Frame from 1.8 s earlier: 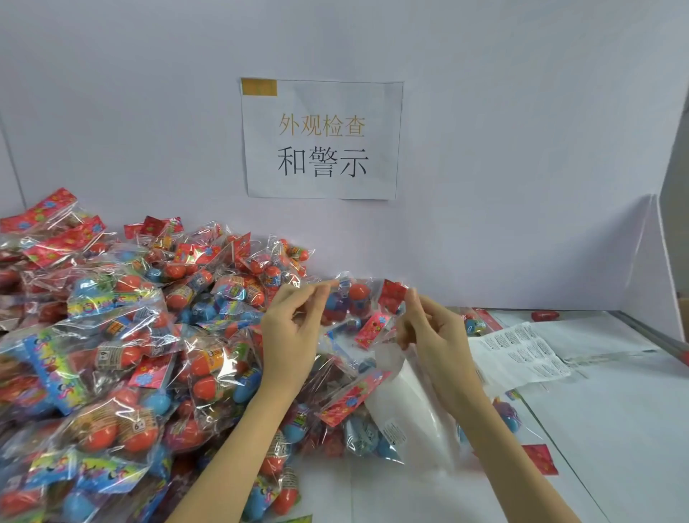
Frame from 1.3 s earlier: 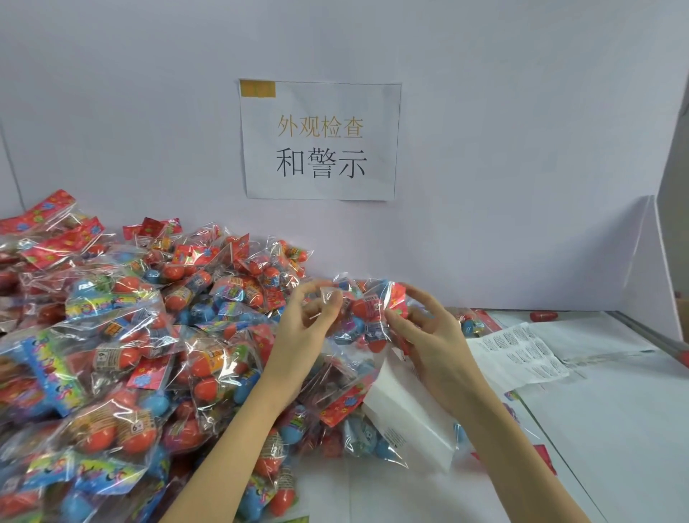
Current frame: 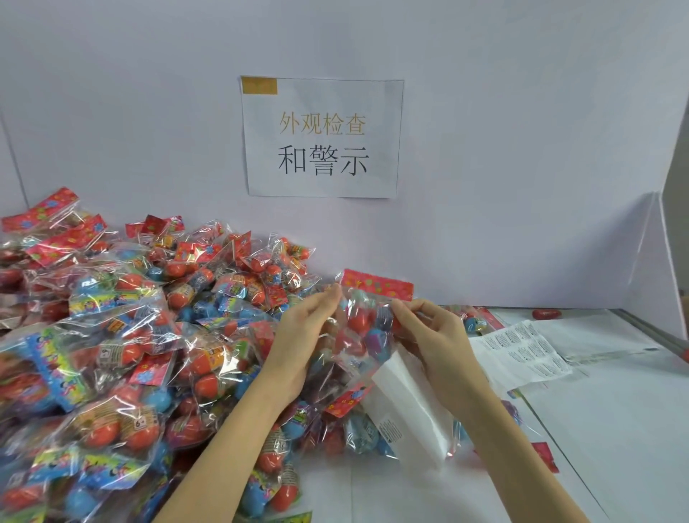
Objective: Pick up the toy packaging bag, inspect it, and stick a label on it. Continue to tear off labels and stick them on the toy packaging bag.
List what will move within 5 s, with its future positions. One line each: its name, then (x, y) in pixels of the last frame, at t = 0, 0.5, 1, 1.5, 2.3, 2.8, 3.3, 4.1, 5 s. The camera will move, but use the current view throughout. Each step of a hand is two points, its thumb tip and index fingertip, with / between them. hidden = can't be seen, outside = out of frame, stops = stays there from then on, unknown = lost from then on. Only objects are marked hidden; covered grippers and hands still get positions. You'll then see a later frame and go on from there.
clear toy bag with red header: (366, 316) (348, 298) (339, 306) (338, 303) (332, 309) (333, 307) (344, 290) (378, 315) (323, 287)
long white label sheet: (463, 377) (463, 377) (463, 377) (463, 377) (463, 377) (463, 377) (463, 377) (427, 365) (422, 360)
left hand: (342, 287)/(351, 313) (322, 285)/(332, 290) (327, 289)/(332, 289) (341, 291)/(337, 296) (318, 285)/(325, 293) (315, 282)/(327, 294) (347, 302)/(339, 291) (392, 358)/(382, 355) (329, 295)/(346, 302)
right hand: (393, 302)/(387, 315) (368, 316)/(365, 316) (384, 304)/(362, 322) (357, 328)/(351, 315) (381, 315)/(379, 328) (360, 330)/(361, 340) (390, 303)/(369, 309) (433, 289)/(415, 285) (388, 314)/(387, 302)

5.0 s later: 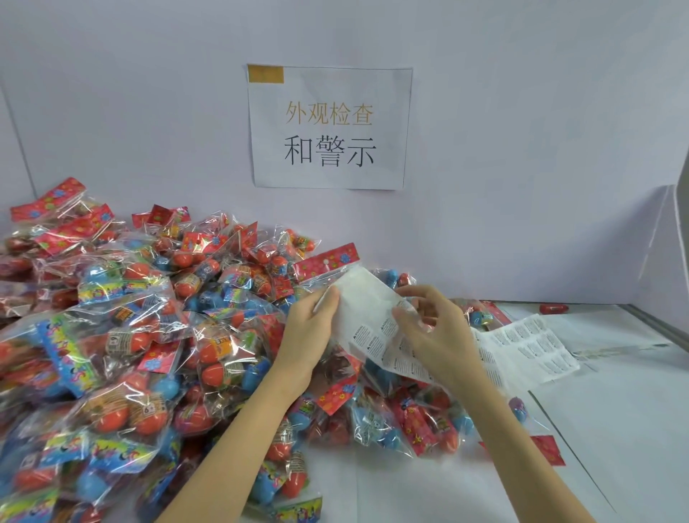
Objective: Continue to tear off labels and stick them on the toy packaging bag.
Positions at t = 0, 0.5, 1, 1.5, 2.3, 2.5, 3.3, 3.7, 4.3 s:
clear toy bag with red header: (329, 278) (361, 284) (370, 290) (370, 292) (338, 282) (326, 269) (346, 270) stops
long white label sheet: (431, 350) (428, 344) (438, 352) (438, 352) (429, 355) (448, 364) stops
small white printed label: hidden hidden (374, 311) (389, 310) (395, 283) (404, 282) (374, 303) stops
left hand: (336, 286)/(352, 294) (393, 332)/(382, 316) (376, 313)/(377, 334) (365, 303)/(376, 331) (346, 287)/(362, 297) (342, 287)/(345, 265) (361, 294)/(363, 269) (368, 298)/(365, 267) (366, 302)/(365, 269)
right hand: (394, 306)/(394, 293) (426, 288)/(424, 275) (387, 309)/(379, 298) (384, 314)/(382, 300) (407, 290)/(407, 287) (418, 283)/(418, 275) (385, 298)/(398, 273) (385, 301)/(395, 279) (389, 300)/(399, 274)

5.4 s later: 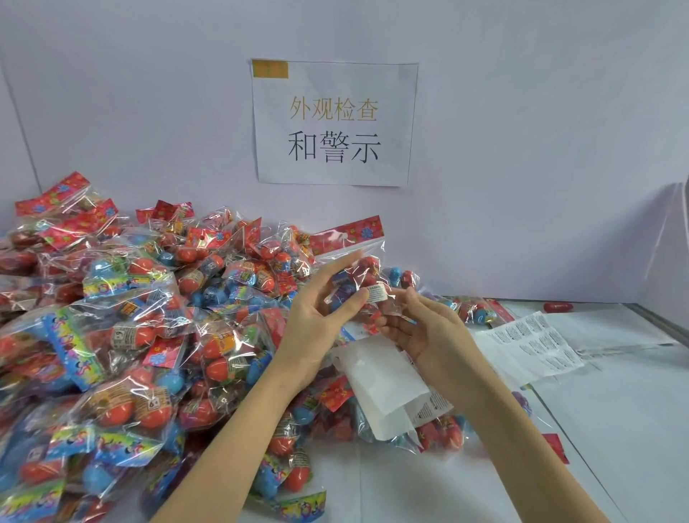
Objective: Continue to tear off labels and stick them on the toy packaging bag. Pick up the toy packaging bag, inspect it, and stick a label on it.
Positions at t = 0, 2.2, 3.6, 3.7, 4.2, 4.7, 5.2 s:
clear toy bag with blue header: hidden hidden (339, 270) (341, 265) (381, 298) (374, 303) (383, 294)
clear bag of toy eggs with red header: hidden hidden (418, 305) (406, 321) hidden hidden hidden
left hand: (368, 291)/(362, 252) (344, 325)/(345, 307) (328, 268)/(306, 245) (323, 265)/(309, 247) (372, 295)/(370, 278) (345, 278)/(355, 277) (364, 291)/(349, 296)
right hand: (402, 289)/(378, 293) (470, 272)/(453, 255) (405, 309)/(439, 291) (393, 324)/(446, 276) (403, 289)/(394, 292) (401, 289)/(401, 321) (414, 311)/(393, 313)

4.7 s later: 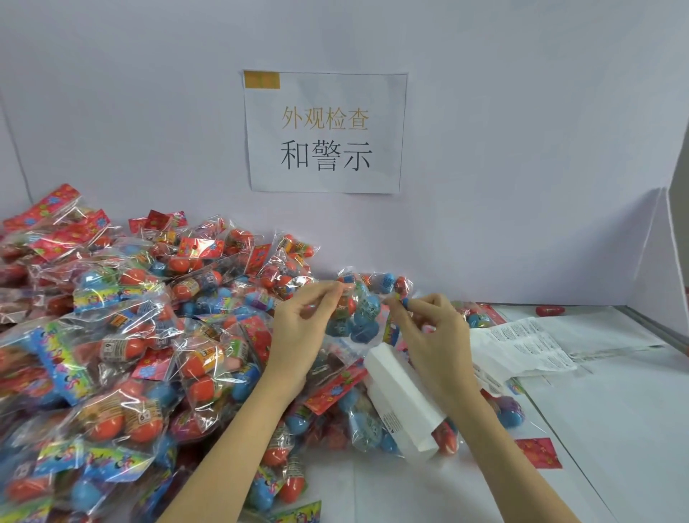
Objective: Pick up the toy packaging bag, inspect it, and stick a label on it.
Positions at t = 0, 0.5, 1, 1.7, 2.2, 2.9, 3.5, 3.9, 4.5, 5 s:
clear toy bag with blue header: (366, 311) (375, 301) (363, 315) (379, 287) (369, 308) (369, 297) (381, 292) (370, 288) (336, 290) (377, 303)
long white label sheet: (476, 371) (476, 371) (476, 371) (476, 371) (476, 371) (476, 371) (476, 371) (476, 371) (434, 377) (427, 370)
left hand: (337, 286)/(347, 285) (356, 299)/(341, 304) (341, 288)/(354, 295) (344, 288)/(349, 285) (343, 284)/(355, 287) (335, 289)/(346, 284) (347, 301)/(348, 304) (342, 295)/(336, 280) (336, 305)/(354, 303) (391, 348)/(381, 357)
right hand: (393, 296)/(394, 327) (406, 318)/(385, 320) (392, 294)/(377, 300) (414, 284)/(386, 292) (386, 299)/(378, 295) (380, 310)/(376, 305) (407, 290)/(393, 295) (397, 309)/(391, 293) (422, 284)/(397, 307) (456, 284)/(421, 300)

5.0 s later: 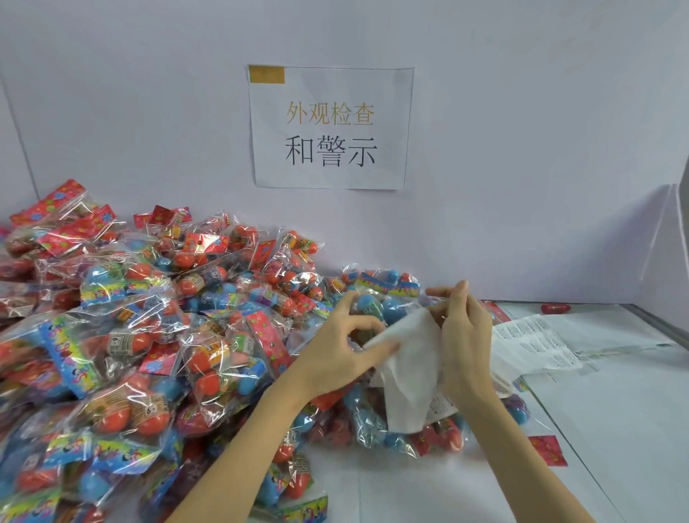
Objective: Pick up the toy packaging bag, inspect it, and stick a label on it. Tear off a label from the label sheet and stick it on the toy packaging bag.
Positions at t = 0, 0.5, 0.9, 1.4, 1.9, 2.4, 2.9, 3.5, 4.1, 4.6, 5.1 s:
clear toy bag with blue header: (382, 300) (315, 274) (312, 276) (308, 273) (346, 278) (360, 290) (362, 293) (362, 290) stops
long white label sheet: (433, 367) (416, 363) (415, 358) (431, 355) (430, 364) stops
left hand: (396, 345)/(386, 353) (332, 277)/(351, 289) (327, 276)/(345, 302) (345, 293)/(334, 266) (385, 320)/(374, 298) (377, 309)/(380, 310) (374, 309)/(380, 310) (372, 306)/(374, 317) (373, 310)/(375, 311) (373, 313)/(373, 309) (369, 309)/(377, 313)
right hand: (462, 281)/(427, 297) (378, 317)/(376, 289) (385, 300)/(371, 295) (405, 286)/(408, 299) (394, 296)/(392, 291) (392, 301)/(380, 283) (391, 304)/(382, 293) (392, 306)/(391, 296) (389, 311)/(376, 290) (392, 307)/(382, 295) (388, 309)/(385, 302)

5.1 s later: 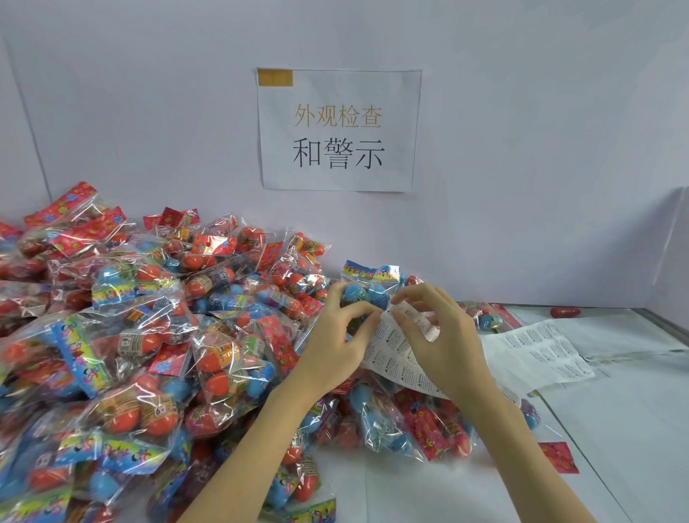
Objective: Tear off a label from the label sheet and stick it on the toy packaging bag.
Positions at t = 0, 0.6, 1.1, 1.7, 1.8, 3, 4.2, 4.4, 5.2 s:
clear toy bag with blue header: (366, 289) (326, 270) (349, 273) (348, 273) (352, 275) (368, 287) (351, 278) (372, 284) hidden
small white printed label: (403, 310) (412, 284) (378, 304) (394, 291) (383, 298) (382, 310) hidden hidden hidden
left hand: (377, 312)/(385, 316) (339, 284)/(339, 255) (354, 311)/(358, 256) (367, 302)/(352, 256) (367, 307)/(359, 258) (381, 300)/(373, 266) (348, 283)/(346, 277) (360, 288)/(365, 279) (350, 331)/(338, 322)
right hand: (396, 311)/(392, 304) (426, 285)/(418, 270) (390, 301)/(401, 271) (408, 289)/(422, 262) (396, 295)/(410, 268) (392, 298)/(384, 311) (377, 317)/(371, 292) (388, 303)/(399, 277) (502, 267)/(478, 250)

